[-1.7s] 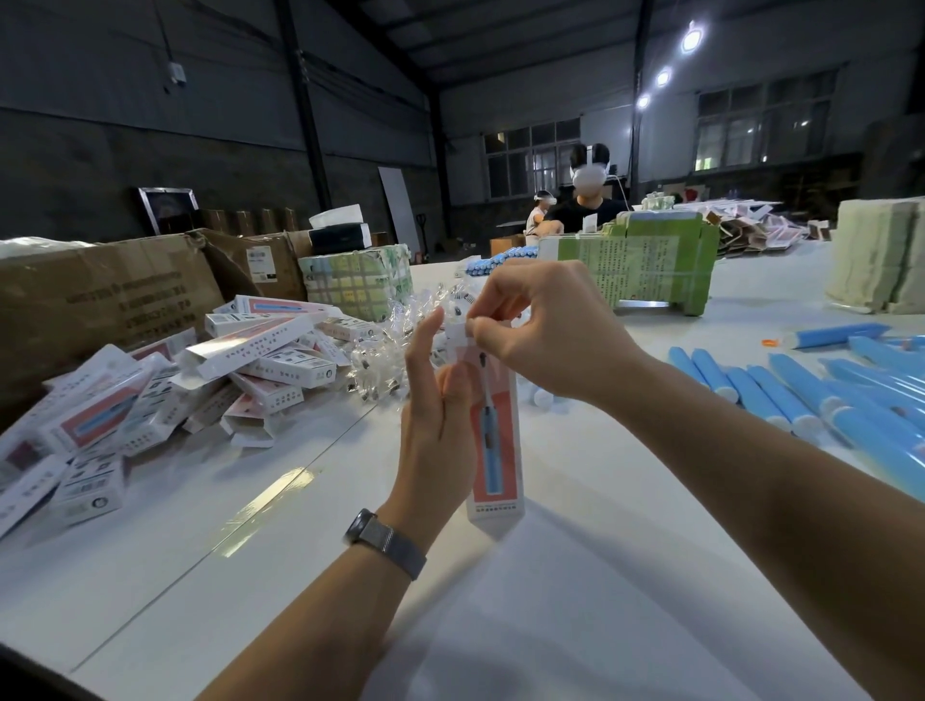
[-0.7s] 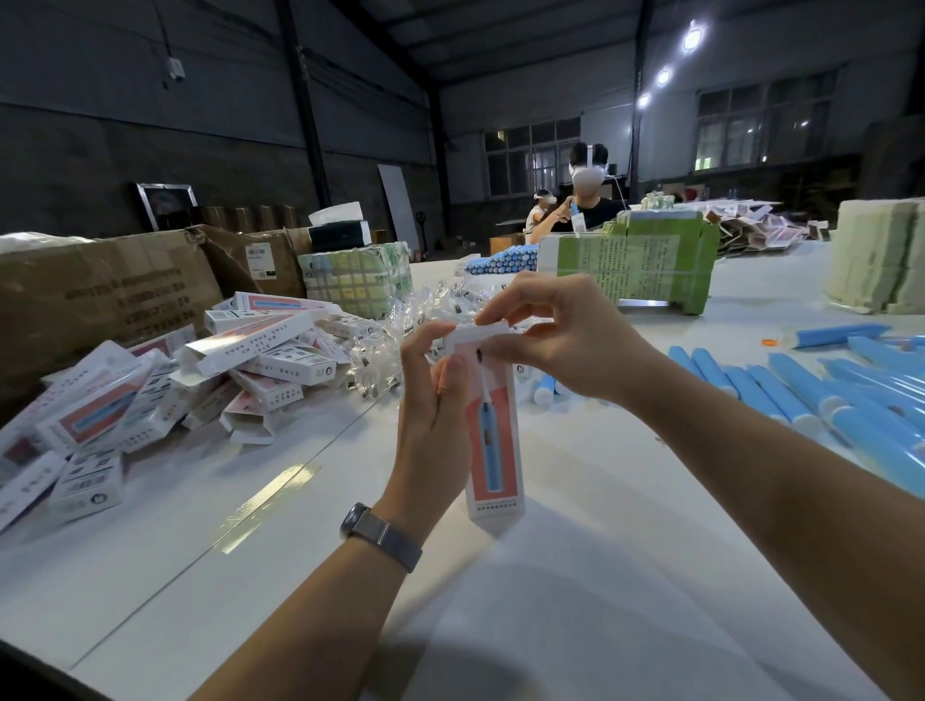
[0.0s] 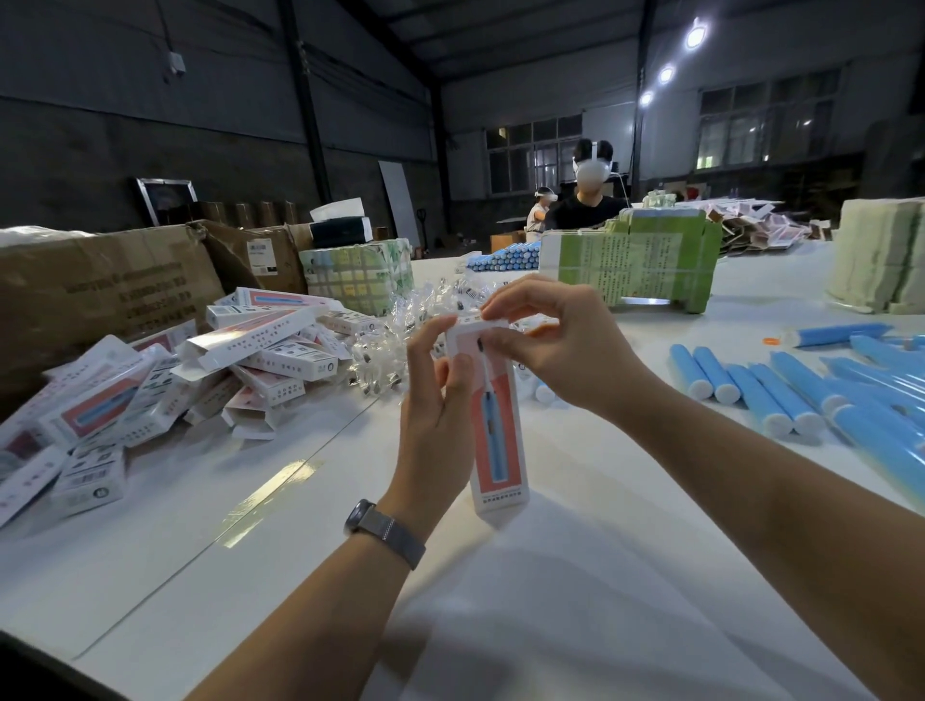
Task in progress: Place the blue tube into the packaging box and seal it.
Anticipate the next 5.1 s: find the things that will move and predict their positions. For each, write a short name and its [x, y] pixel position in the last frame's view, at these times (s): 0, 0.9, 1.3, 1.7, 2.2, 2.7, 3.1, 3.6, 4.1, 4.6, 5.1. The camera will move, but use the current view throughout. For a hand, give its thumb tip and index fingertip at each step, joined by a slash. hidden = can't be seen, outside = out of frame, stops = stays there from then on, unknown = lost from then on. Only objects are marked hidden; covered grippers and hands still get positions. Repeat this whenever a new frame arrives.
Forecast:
pink and white toothbrush box: [252, 337] [252, 337] [252, 337] [252, 337] [252, 337] [252, 337] [248, 338] [344, 372] [385, 390] [506, 310] [610, 386]
pink and white toothbrush box: hidden hidden hidden hidden hidden hidden hidden [380, 427] [446, 454] stops

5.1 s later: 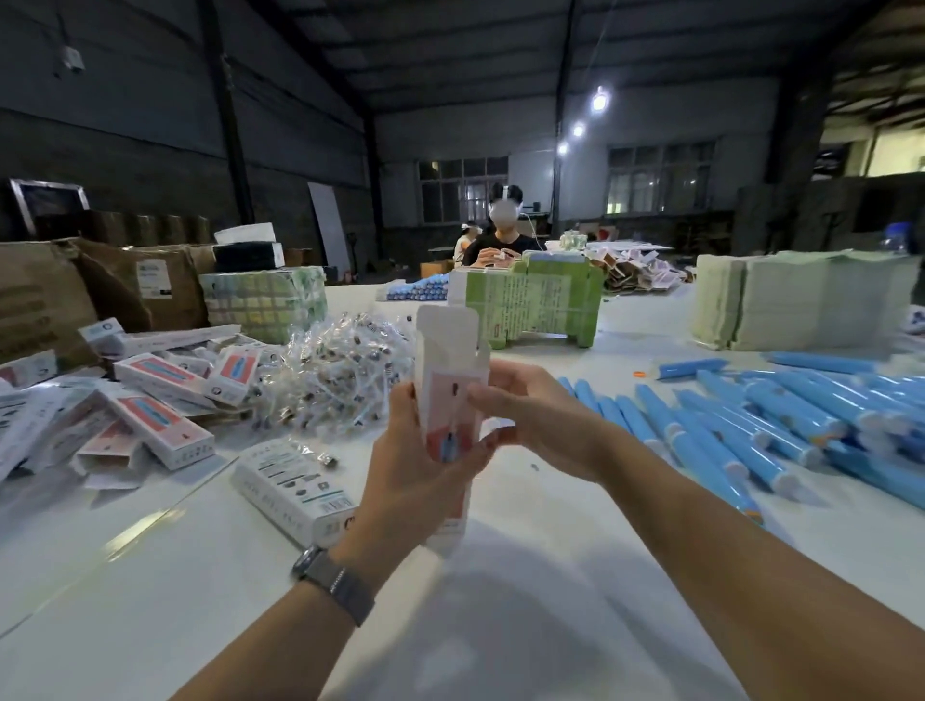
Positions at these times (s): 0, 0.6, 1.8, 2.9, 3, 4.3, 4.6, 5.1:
pink and white toothbrush box: [451, 426] [443, 435] [445, 443] [430, 444] [425, 443] [329, 385] [378, 413] [401, 419]
blue toothbrush handle tube: [614, 419] [605, 412] [501, 258] hidden hidden hidden hidden hidden
brush head in clear wrapper: hidden hidden hidden hidden hidden hidden [455, 285] [416, 291]
left hand: [494, 443]/[444, 400] [494, 442]/[445, 403] [495, 444]/[446, 411] [488, 436]/[438, 404] [483, 433]/[433, 404] [408, 392]/[344, 373] [442, 413]/[389, 401] [457, 432]/[406, 406]
right hand: [454, 390]/[438, 379] [613, 428]/[609, 423] [454, 278]/[489, 245] [432, 342]/[442, 340] [431, 342]/[440, 345] [387, 388]/[382, 384] [475, 268]/[476, 233] [438, 266]/[438, 229]

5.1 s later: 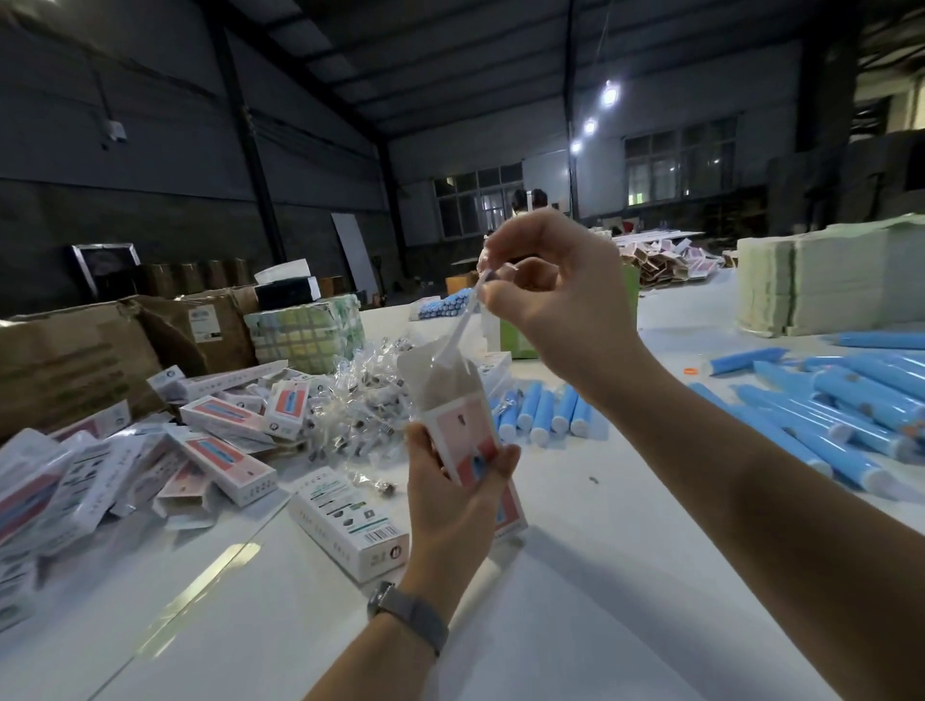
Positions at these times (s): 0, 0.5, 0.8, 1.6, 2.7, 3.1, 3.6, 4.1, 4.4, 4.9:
pink and white toothbrush box: [467, 448] [468, 447] [461, 447] [459, 462] [463, 474] [464, 474] [467, 474] [470, 473] [469, 477] [472, 480]
brush head in clear wrapper: [465, 318] [456, 370] hidden hidden hidden hidden hidden hidden hidden hidden
left hand: [514, 451]/[460, 430] [511, 445]/[455, 429] [507, 442]/[448, 424] [454, 410]/[402, 365] [442, 410]/[437, 381] [447, 411]/[445, 381] [448, 410]/[430, 373] [446, 409]/[443, 372] [434, 404]/[441, 386] [433, 402]/[444, 388]
right hand: [484, 291]/[483, 257] [451, 359]/[446, 351] [456, 364]/[447, 359] [456, 392]/[413, 357] [452, 399]/[448, 373] [450, 392]/[448, 328] [459, 394]/[454, 366] [443, 397]/[433, 374] [439, 397]/[437, 386] [444, 395]/[442, 391]

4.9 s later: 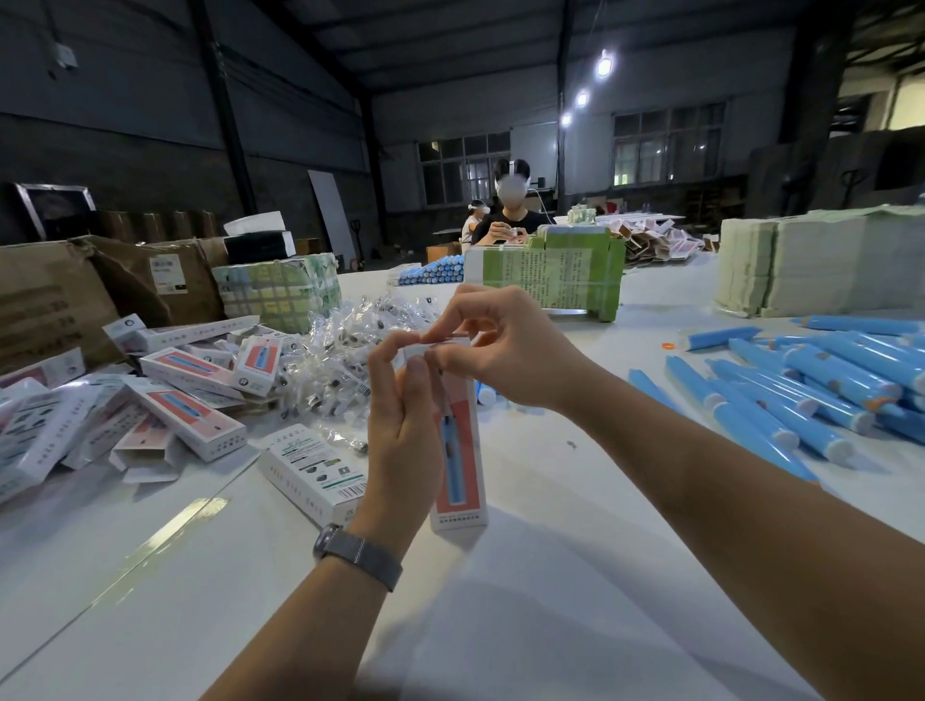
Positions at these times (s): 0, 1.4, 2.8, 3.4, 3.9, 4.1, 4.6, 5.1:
pink and white toothbrush box: [454, 437] [453, 438] [450, 440] [551, 437] outside outside outside hidden
left hand: [417, 355]/[429, 341] [420, 359]/[427, 318] [412, 358]/[423, 349] [458, 380]/[451, 321] unknown
right hand: [429, 348]/[426, 344] [432, 332]/[443, 339] [440, 356]/[438, 344] [500, 357]/[515, 316] outside outside [529, 377]/[521, 375] [453, 385]/[440, 387]

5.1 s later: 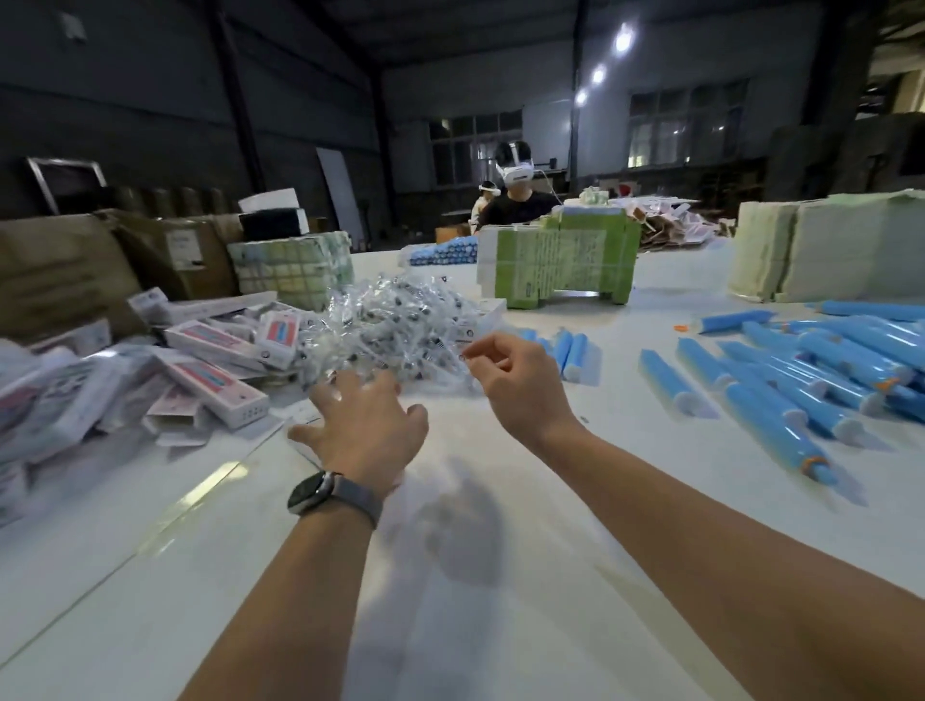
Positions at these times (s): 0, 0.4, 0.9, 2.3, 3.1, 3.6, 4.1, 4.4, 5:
pink and white toothbrush box: [325, 448] [431, 363] [518, 386] [526, 398] [548, 401] [546, 402] [488, 391] [384, 353] [415, 353]
blue toothbrush handle tube: [668, 380] [668, 380] [668, 380] [615, 397] [586, 209] [550, 252] hidden hidden hidden
brush head in clear wrapper: [377, 411] [377, 411] [377, 411] [377, 411] [377, 411] [377, 411] [377, 411] [403, 390] [458, 346]
left hand: [410, 412]/[396, 396] [446, 374]/[406, 310] [542, 401]/[485, 327] [506, 383]/[517, 355] [520, 384]/[512, 364] [521, 384]/[510, 367] [484, 367]/[456, 364] [394, 352]/[364, 345] [418, 343]/[389, 340]
right hand: [472, 359]/[461, 361] [504, 345]/[493, 340] [595, 305]/[587, 302] [625, 397]/[632, 388] [585, 196]/[664, 108] [528, 242]/[562, 148] [547, 277]/[540, 266] [442, 404]/[423, 388] [469, 350]/[458, 336]

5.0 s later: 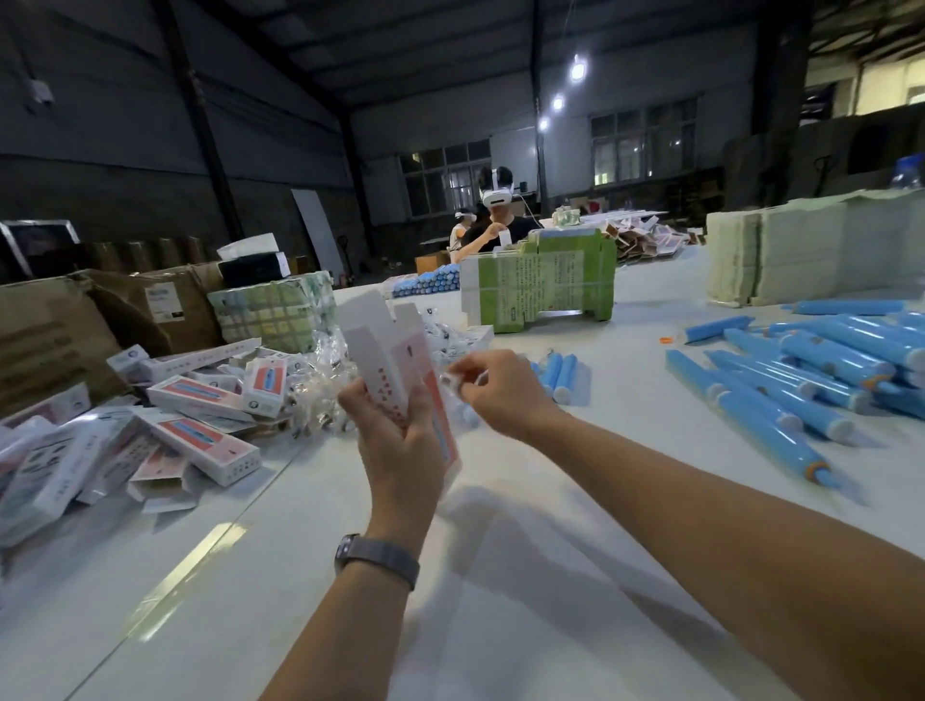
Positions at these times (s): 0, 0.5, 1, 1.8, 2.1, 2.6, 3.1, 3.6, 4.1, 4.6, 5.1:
pink and white toothbrush box: [409, 397] [491, 405] [518, 426] [523, 428] [519, 426] [521, 431] [520, 440] stops
brush head in clear wrapper: [451, 383] [611, 266] [575, 282] hidden hidden hidden hidden hidden hidden hidden hidden
left hand: [409, 383]/[380, 383] [494, 391]/[462, 395] [507, 411]/[493, 398] [514, 408]/[505, 380] [511, 409]/[505, 378] [511, 406]/[480, 347] [499, 388]/[471, 336] [496, 390]/[483, 349] stops
right hand: [461, 384]/[448, 370] [575, 253]/[600, 206] [534, 276]/[535, 226] [524, 319]/[519, 320] [514, 342]/[518, 347] [512, 349]/[500, 317] [509, 363]/[523, 304] [507, 361]/[509, 348] [505, 363]/[516, 292] [504, 359]/[501, 354] [506, 362]/[502, 353]

